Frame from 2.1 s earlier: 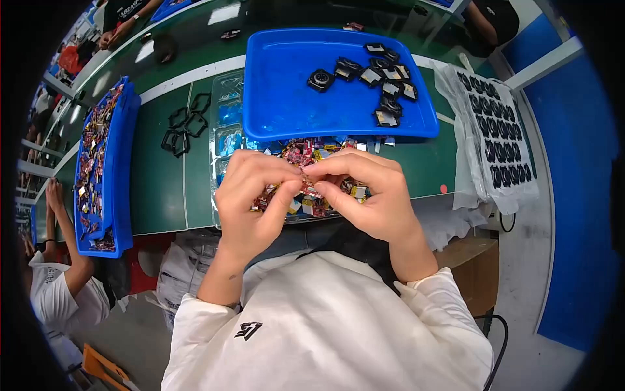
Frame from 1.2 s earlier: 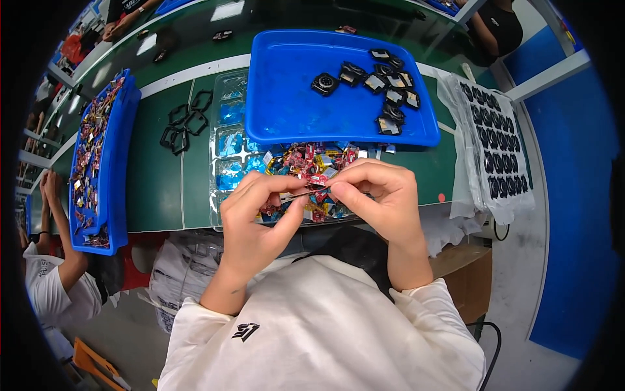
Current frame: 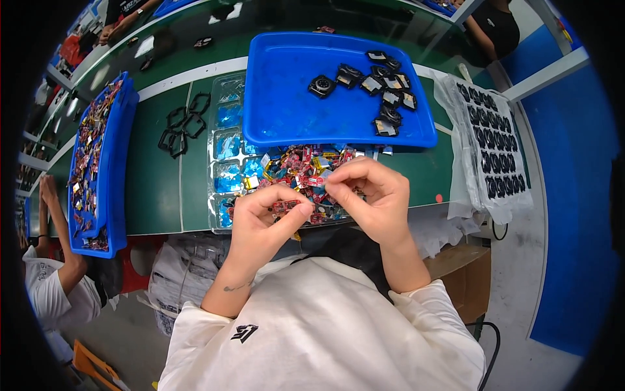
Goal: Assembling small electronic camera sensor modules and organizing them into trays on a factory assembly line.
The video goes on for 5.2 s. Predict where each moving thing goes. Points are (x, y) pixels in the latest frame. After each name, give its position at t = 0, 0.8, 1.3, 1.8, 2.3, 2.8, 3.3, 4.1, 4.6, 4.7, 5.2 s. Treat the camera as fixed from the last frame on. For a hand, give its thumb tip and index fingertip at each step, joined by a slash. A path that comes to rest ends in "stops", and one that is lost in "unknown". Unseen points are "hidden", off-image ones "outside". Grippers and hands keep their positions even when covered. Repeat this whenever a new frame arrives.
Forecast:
red circuit board with battery: (289, 207) (284, 197) (274, 203) (273, 203) (272, 201) (278, 202) (296, 196) (309, 195) (280, 140) (296, 71) (375, 38)
black square housing: (390, 114) (390, 114) (411, 109) (313, 184) (312, 187) (315, 186) (326, 187) (321, 192) (297, 146) (308, 74) (379, 38)
left hand: (307, 208)/(308, 204) (282, 193)/(290, 196) (289, 208)/(290, 207) (303, 195)/(302, 190) (301, 188)/(300, 184) (305, 190)/(305, 186) (301, 198)/(297, 190) (305, 205)/(300, 199) (309, 198)/(290, 200) (300, 192)/(285, 199) (251, 169)/(249, 164)
right hand: (330, 188)/(328, 180) (386, 136)/(399, 102) (421, 114)/(431, 90) (315, 188)/(318, 154) (314, 192)/(313, 166) (319, 189)/(320, 173) (333, 182)/(335, 167) (322, 204)/(326, 187) (328, 167)/(319, 148) (338, 93)/(332, 80) (383, 35)/(387, 38)

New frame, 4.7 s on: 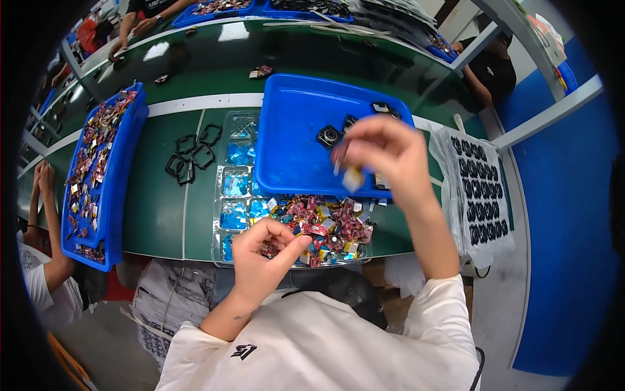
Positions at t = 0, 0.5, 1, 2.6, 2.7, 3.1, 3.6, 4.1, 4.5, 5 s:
red circuit board with battery: (342, 156) (383, 87) (377, 95) stops
black square housing: (344, 151) (386, 86) (379, 95) stops
red circuit board with battery: hidden hidden hidden (317, 213) (315, 214) (311, 223) (307, 222) (306, 237) (308, 243) (303, 251)
left hand: (306, 236)/(292, 241) (261, 209)/(259, 203) (297, 221)/(296, 209) (302, 216)/(301, 211) (303, 216)/(301, 212) (307, 226)/(302, 223) (318, 235)/(310, 214) (314, 245)/(311, 234) (316, 247)/(315, 240) (313, 256)/(311, 254)
right hand: (351, 151)/(347, 137) (389, 82)/(392, 85) (367, 139)/(364, 128) (325, 212)/(321, 203) (324, 214)/(320, 205) (320, 228)/(314, 211) (327, 228)/(326, 218) (329, 235)/(332, 229) (337, 243)/(335, 240) (350, 219)/(352, 214)

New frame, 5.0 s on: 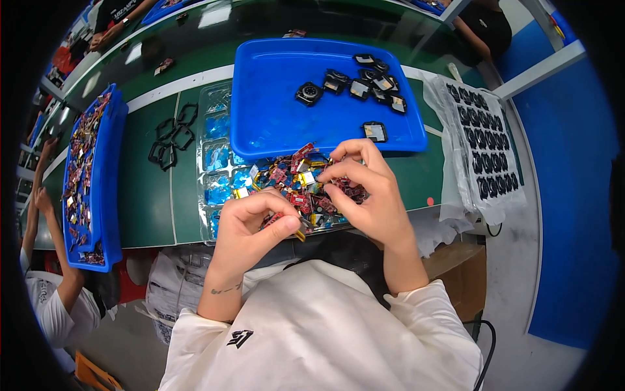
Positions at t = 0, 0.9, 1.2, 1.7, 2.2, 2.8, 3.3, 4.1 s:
red circuit board with battery: (286, 219) (272, 194) (272, 197) (274, 194) (291, 191) (294, 190) (297, 192) (331, 33)
black square housing: (374, 131) (313, 172) (305, 181) (304, 180) (305, 174) (317, 179) (313, 186) (334, 30)
left hand: (297, 224)/(296, 221) (300, 189)/(299, 186) (297, 187)/(296, 183) (297, 184)/(297, 183) (301, 186)/(299, 181) (295, 196)/(288, 195) (299, 199)/(295, 192) (249, 181)/(244, 171)
right hand: (337, 178)/(338, 172) (319, 175)/(313, 151) (310, 185)/(305, 160) (310, 187)/(306, 164) (314, 176)/(311, 160) (322, 172)/(321, 157) (316, 188)/(321, 175) (339, 26)/(343, 28)

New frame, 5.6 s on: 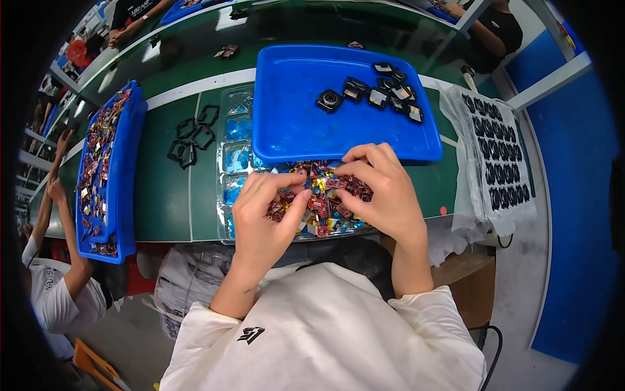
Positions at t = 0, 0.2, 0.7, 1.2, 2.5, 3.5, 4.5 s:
red circuit board with battery: (333, 183) (334, 175) (317, 202) (310, 218) (267, 181) (254, 190) (277, 198)
left hand: (305, 197)/(302, 180) (313, 199)/(305, 183) (317, 209)/(296, 192) (321, 225)/(318, 218) (276, 178)/(283, 180) (273, 184)/(276, 182) (301, 192)/(302, 189)
right hand: (345, 185)/(347, 172) (349, 183)/(350, 171) (326, 211)/(335, 193) (330, 211)/(339, 210) (374, 80)/(372, 67) (325, 121)/(332, 110) (315, 197)/(304, 176)

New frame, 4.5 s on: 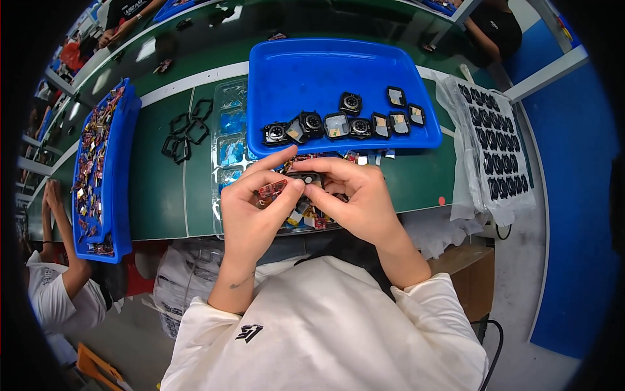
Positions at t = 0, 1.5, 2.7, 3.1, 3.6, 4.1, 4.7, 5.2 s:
red circuit board with battery: (272, 190) (305, 195) (275, 112) (314, 25) (297, 27) stops
black square housing: (306, 179) (326, 189) (279, 106) (320, 28) (301, 27) stops
red circuit board with battery: hidden hidden hidden hidden hidden (296, 171) (286, 188) (301, 201)
left hand: (297, 183)/(298, 180) (298, 206)/(293, 202) (299, 181)/(283, 191) (304, 188)/(289, 199) (277, 173)/(273, 180) (288, 188)/(278, 176) (276, 184)/(276, 174) (288, 201)/(290, 192)
right hand: (310, 189)/(299, 167) (321, 187)/(315, 177) (309, 123)/(303, 115) (323, 28)/(325, 28) (319, 43)/(316, 35) (311, 182)/(307, 168) (300, 204)/(300, 189) (311, 201)/(312, 192)

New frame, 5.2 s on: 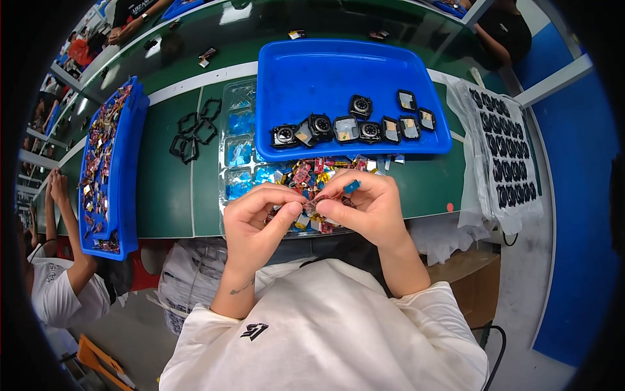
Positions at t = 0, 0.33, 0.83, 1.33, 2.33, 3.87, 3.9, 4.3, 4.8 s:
red circuit board with battery: (310, 205) (313, 205) (314, 215) (317, 236) (292, 220) (300, 237) (301, 235) (318, 232) (330, 200)
black square housing: (391, 130) (391, 130) (391, 130) (391, 130) (333, 184) (318, 235) (320, 234) (333, 222) (347, 192)
left hand: (296, 205)/(299, 196) (301, 210)/(301, 204) (314, 222)/(309, 208) (321, 240)/(321, 233) (313, 216)/(310, 213) (297, 242)/(292, 238) (297, 241)/(292, 237) (310, 240)/(304, 236) (326, 212)/(324, 208)
right hand: (319, 206)/(321, 197) (323, 205)/(325, 195) (338, 205)/(339, 197) (336, 239)/(342, 241) (347, 176)/(351, 145) (329, 233)/(329, 219) (329, 233)/(330, 218) (332, 226)/(336, 205) (342, 200)/(344, 187)

